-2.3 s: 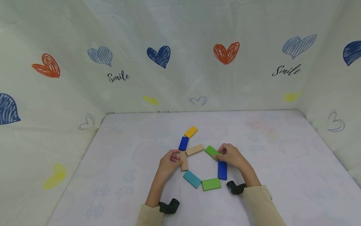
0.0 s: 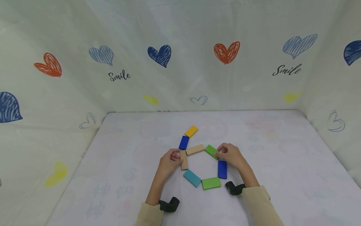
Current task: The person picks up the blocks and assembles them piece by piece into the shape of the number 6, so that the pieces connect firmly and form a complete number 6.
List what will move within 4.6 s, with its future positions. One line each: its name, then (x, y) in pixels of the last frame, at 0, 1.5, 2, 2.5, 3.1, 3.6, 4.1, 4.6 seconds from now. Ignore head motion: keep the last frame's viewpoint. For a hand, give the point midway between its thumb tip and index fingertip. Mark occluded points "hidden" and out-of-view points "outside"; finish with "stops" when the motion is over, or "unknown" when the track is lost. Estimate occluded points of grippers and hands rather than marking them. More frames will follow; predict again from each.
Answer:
right hand: (216, 154) (223, 166) (222, 165) (223, 163) (216, 181) (214, 185) stops

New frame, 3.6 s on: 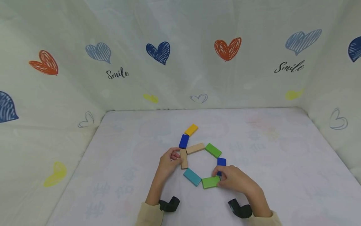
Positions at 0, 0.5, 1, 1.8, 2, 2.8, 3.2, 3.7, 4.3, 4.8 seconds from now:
right hand: (215, 184) (214, 183) (214, 182) (213, 181) (210, 178) (194, 178) (194, 177) (194, 176) (194, 178) (195, 175)

